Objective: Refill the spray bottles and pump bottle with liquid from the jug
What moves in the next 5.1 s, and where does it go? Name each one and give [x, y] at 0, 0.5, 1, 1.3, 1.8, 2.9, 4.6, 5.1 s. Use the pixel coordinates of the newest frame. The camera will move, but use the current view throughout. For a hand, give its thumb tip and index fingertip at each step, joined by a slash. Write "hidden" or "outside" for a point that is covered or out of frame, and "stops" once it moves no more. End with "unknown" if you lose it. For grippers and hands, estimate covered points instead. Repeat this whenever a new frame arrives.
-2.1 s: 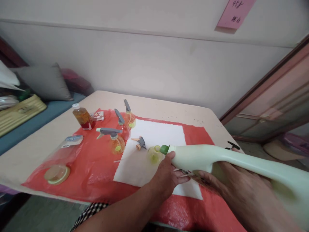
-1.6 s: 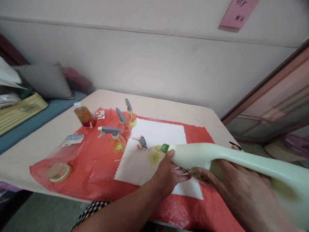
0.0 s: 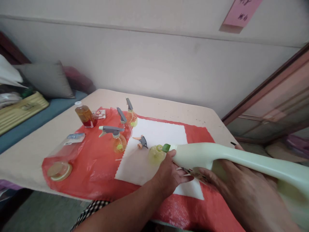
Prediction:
pale green detergent jug: [227, 163] [227, 163] [227, 163] [228, 163] [229, 162] [229, 162] [228, 160] [196, 135]
left hand: [175, 150]/[186, 154] [174, 150]/[186, 153] [174, 150]/[186, 154] [174, 151]/[186, 154] [174, 150]/[186, 153] [175, 150]/[186, 154] [174, 148]/[185, 153] [131, 113]/[138, 118]
right hand: [204, 172]/[213, 160] [202, 173]/[212, 160] [205, 172]/[214, 162] [207, 173]/[215, 164] [208, 172]/[213, 166] [207, 171]/[211, 166] unknown

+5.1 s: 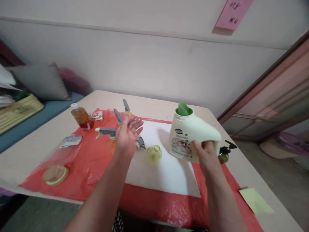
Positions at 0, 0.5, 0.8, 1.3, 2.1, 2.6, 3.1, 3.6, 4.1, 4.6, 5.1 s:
pale green detergent jug: [190, 134] [188, 134] [195, 129] stops
smooth yellow spray bottle body: [154, 154] [154, 154] [154, 154] [154, 154] [155, 153] [161, 150] [167, 150] [167, 151] [168, 151] [171, 153] [177, 155]
gray spray head with orange trigger: [141, 142] [141, 142] [142, 143] [170, 135] [188, 139] [208, 142] [181, 139] [177, 139] [178, 135] [182, 136] [186, 132]
left hand: [128, 114]/[135, 119] [144, 129]/[143, 129] [141, 147]/[142, 142] [169, 144]/[166, 135] [157, 164]/[157, 147] [158, 160]/[161, 146] [164, 163]/[165, 147] [166, 163]/[166, 147] [167, 162]/[166, 147] [176, 166]/[170, 143] [181, 166]/[176, 135]
right hand: [194, 139]/[197, 131] [183, 143]/[186, 141] [182, 147]/[186, 150] [169, 144]/[166, 139] [178, 143]/[180, 144] [193, 145]/[194, 145] [174, 147]/[172, 142] [169, 146]/[172, 143] [170, 144]/[173, 145] [179, 147]/[177, 138] [187, 144]/[183, 137]

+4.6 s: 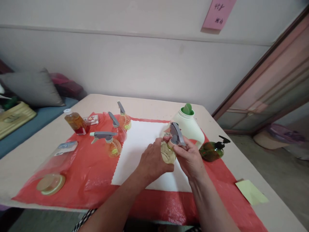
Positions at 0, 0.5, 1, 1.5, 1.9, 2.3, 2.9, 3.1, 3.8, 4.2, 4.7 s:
smooth yellow spray bottle body: [167, 153] [172, 154] [177, 159] [173, 156] [179, 161] [174, 160] [170, 155] [168, 153] [196, 157] [195, 155] [191, 153]
gray spray head with orange trigger: [176, 135] [179, 131] [188, 135] [180, 132] [206, 130] [203, 131] [198, 133] [196, 133] [235, 134] [234, 132] [225, 132]
left hand: [172, 165]/[166, 142] [177, 164]/[171, 135] [181, 169]/[179, 139] [183, 166]/[164, 135] [166, 146]/[166, 142] [162, 145]/[173, 151] [158, 141]/[163, 144] [156, 141]/[160, 144] [170, 153]/[172, 139] [191, 175]/[174, 144] [188, 165]/[175, 144]
right hand: [174, 146]/[172, 137] [181, 143]/[177, 136] [187, 144]/[178, 137] [173, 139]/[170, 140] [195, 137]/[187, 142] [198, 140]/[189, 136] [194, 143]/[187, 137] [191, 142]/[185, 136] [231, 141]/[217, 137] [232, 140]/[214, 137] [222, 140]/[208, 136]

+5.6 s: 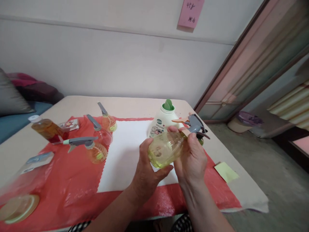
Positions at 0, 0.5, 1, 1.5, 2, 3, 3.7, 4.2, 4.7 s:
smooth yellow spray bottle body: [166, 149] [166, 147] [216, 147] [208, 149] [212, 150] stops
gray spray head with orange trigger: [195, 124] [195, 124] [233, 129] [227, 139] [227, 139] stops
ribbed yellow spray bottle body: [97, 153] [97, 153] [97, 153] [97, 153] [97, 153] [146, 145] [145, 147] [183, 122] [158, 132]
gray spray head with pale green nozzle: [82, 142] [82, 142] [82, 142] [82, 142] [82, 142] [103, 137] [104, 139] [97, 134] [117, 146]
left hand: [171, 166]/[151, 140] [167, 160]/[150, 137] [158, 150]/[149, 139] [157, 149]/[150, 140] [142, 143]/[141, 138] [110, 129]/[109, 137] [113, 129]/[110, 126] [95, 126]/[92, 131] [118, 135]/[113, 133]
right hand: [193, 131]/[182, 128] [188, 129]/[180, 128] [220, 133]/[220, 134] [221, 137]/[222, 139] [208, 131]/[217, 125] [155, 152]/[154, 132] [159, 148]/[154, 134] [193, 132]/[192, 118] [171, 136]/[168, 125]

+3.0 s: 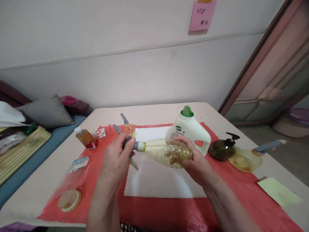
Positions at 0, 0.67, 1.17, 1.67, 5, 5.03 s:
pale green detergent jug: [188, 131] [188, 131] [188, 131] [188, 131] [204, 156] [204, 156]
ribbed yellow spray bottle body: [167, 153] [166, 154] [207, 128] [179, 139] [150, 158] [150, 158]
gray spray head with pale green nozzle: [130, 144] [131, 146] [123, 141] [139, 153] [134, 156] [134, 156]
left hand: [135, 138]/[135, 144] [137, 137]/[135, 135] [121, 134]/[119, 139] [139, 142]/[135, 140] [166, 150]/[174, 149] [166, 151]/[174, 149]
right hand: [178, 160]/[176, 140] [182, 157]/[175, 142] [220, 140]/[217, 125] [195, 144]/[190, 132] [185, 168]/[195, 156] [184, 169]/[195, 156]

